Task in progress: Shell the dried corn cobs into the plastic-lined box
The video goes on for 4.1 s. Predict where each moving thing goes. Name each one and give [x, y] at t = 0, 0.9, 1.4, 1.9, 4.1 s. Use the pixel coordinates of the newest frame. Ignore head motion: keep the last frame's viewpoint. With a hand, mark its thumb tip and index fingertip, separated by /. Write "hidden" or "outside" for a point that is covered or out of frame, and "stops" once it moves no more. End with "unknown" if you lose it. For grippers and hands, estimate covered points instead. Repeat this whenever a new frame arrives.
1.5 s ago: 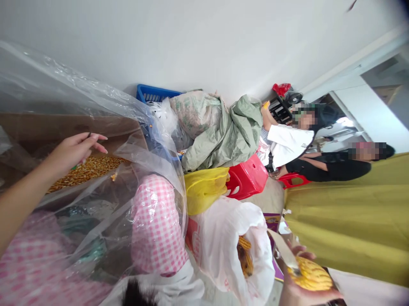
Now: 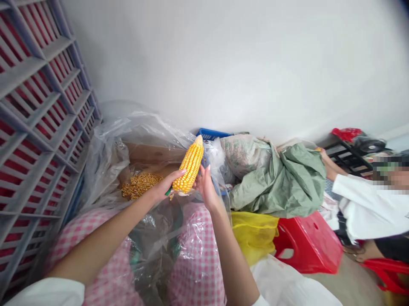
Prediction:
dried yellow corn cob: [190, 167] [181, 167] [186, 166] [198, 177] [196, 178]
left hand: [185, 171]/[192, 173] [183, 166]/[184, 174] [184, 165]/[190, 174] [199, 193]/[196, 180] [195, 180]/[199, 181]

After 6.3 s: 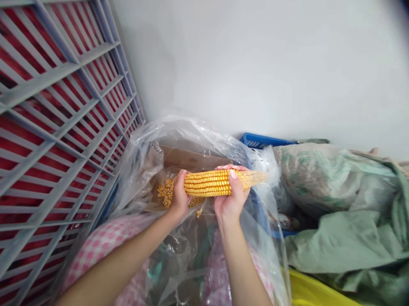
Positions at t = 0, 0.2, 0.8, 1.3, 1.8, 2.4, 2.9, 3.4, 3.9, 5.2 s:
dried yellow corn cob: [216, 183] [213, 178] [192, 178] [196, 187] [228, 230] [242, 179] [196, 176] [185, 167] [187, 173] [207, 174]
small green-handled metal pick: hidden hidden hidden hidden [174, 180] [178, 186] [181, 200] [175, 190] [179, 195] [268, 190]
left hand: [185, 171]/[190, 178] [182, 158]/[184, 167] [196, 168]/[194, 164] [195, 163]/[194, 164] [180, 157]/[187, 159] [189, 162]/[197, 166] [196, 166]/[201, 169] [180, 156]/[188, 157] [179, 157]/[189, 161] [214, 188]/[204, 165]
right hand: [234, 173]/[239, 170] [265, 172]/[234, 170] [186, 201]/[193, 188] [191, 200]/[194, 194] [215, 241]/[220, 242] [244, 183]/[230, 185] [211, 176]/[194, 181] [182, 193]/[176, 196] [180, 188]/[174, 189] [263, 183]/[246, 182]

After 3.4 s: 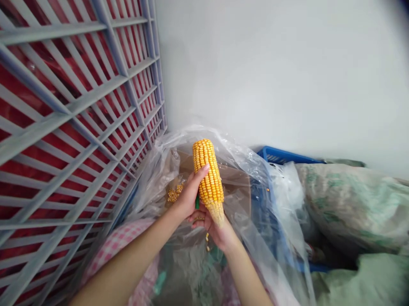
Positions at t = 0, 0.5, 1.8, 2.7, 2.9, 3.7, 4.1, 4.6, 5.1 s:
dried yellow corn cob: [208, 178] [209, 185] [231, 188] [220, 201] [218, 205] [215, 200] [215, 200] [207, 197] [208, 195]
small green-handled metal pick: [197, 201] [199, 206] [304, 217] [270, 212] [256, 208] [256, 205] [246, 206] [235, 206] [234, 204]
left hand: [206, 167]/[212, 168] [204, 167]/[211, 171] [240, 205]/[228, 178] [231, 209]/[224, 194] [234, 208]/[225, 196] [228, 206]/[218, 194] [223, 207]/[213, 197] [211, 209]/[205, 194] [212, 204]/[205, 190]
right hand: [204, 205]/[196, 207] [201, 199]/[192, 198] [300, 210]/[277, 203] [271, 204]/[256, 206] [258, 202]/[244, 202] [257, 203]/[251, 216] [248, 202]/[240, 215] [234, 204]/[234, 216] [234, 200]/[231, 215]

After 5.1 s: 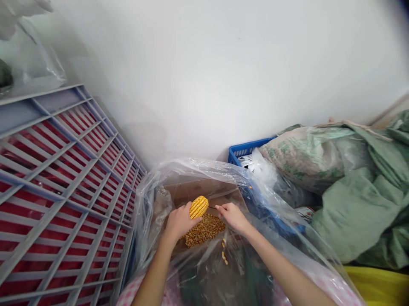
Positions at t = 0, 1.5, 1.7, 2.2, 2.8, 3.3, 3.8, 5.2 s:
dried yellow corn cob: [195, 212] [199, 203] [196, 203] [195, 208] [192, 208] [199, 214] [206, 222] hidden
small green-handled metal pick: [217, 207] [209, 189] [216, 187] [214, 185] [221, 201] [216, 205] [215, 196] [208, 204]
left hand: [200, 217]/[192, 209] [202, 199]/[202, 193] [194, 196]/[196, 190] [185, 190]/[201, 194] [185, 190]/[195, 195] [196, 198]/[201, 206] [198, 199]/[210, 203] unknown
right hand: [216, 205]/[220, 218] [212, 191]/[207, 202] [217, 184]/[212, 186] [214, 187]/[209, 188] [215, 197]/[212, 202] [217, 204]/[218, 211] [216, 196]/[215, 200] [208, 204]/[207, 209]

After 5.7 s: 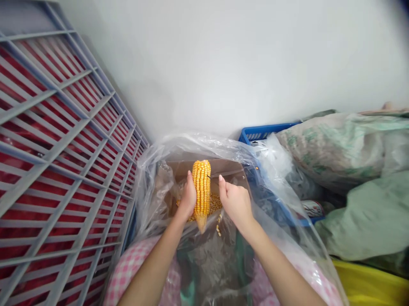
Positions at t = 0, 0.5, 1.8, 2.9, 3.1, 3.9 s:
small green-handled metal pick: [217, 178] [222, 179] [223, 178] [223, 182] [225, 180] [226, 178]
right hand: [220, 178]/[222, 197] [225, 179]/[228, 193] [227, 176]/[227, 189] [225, 180]/[226, 198] [226, 177]/[228, 195] [231, 176]/[232, 187]

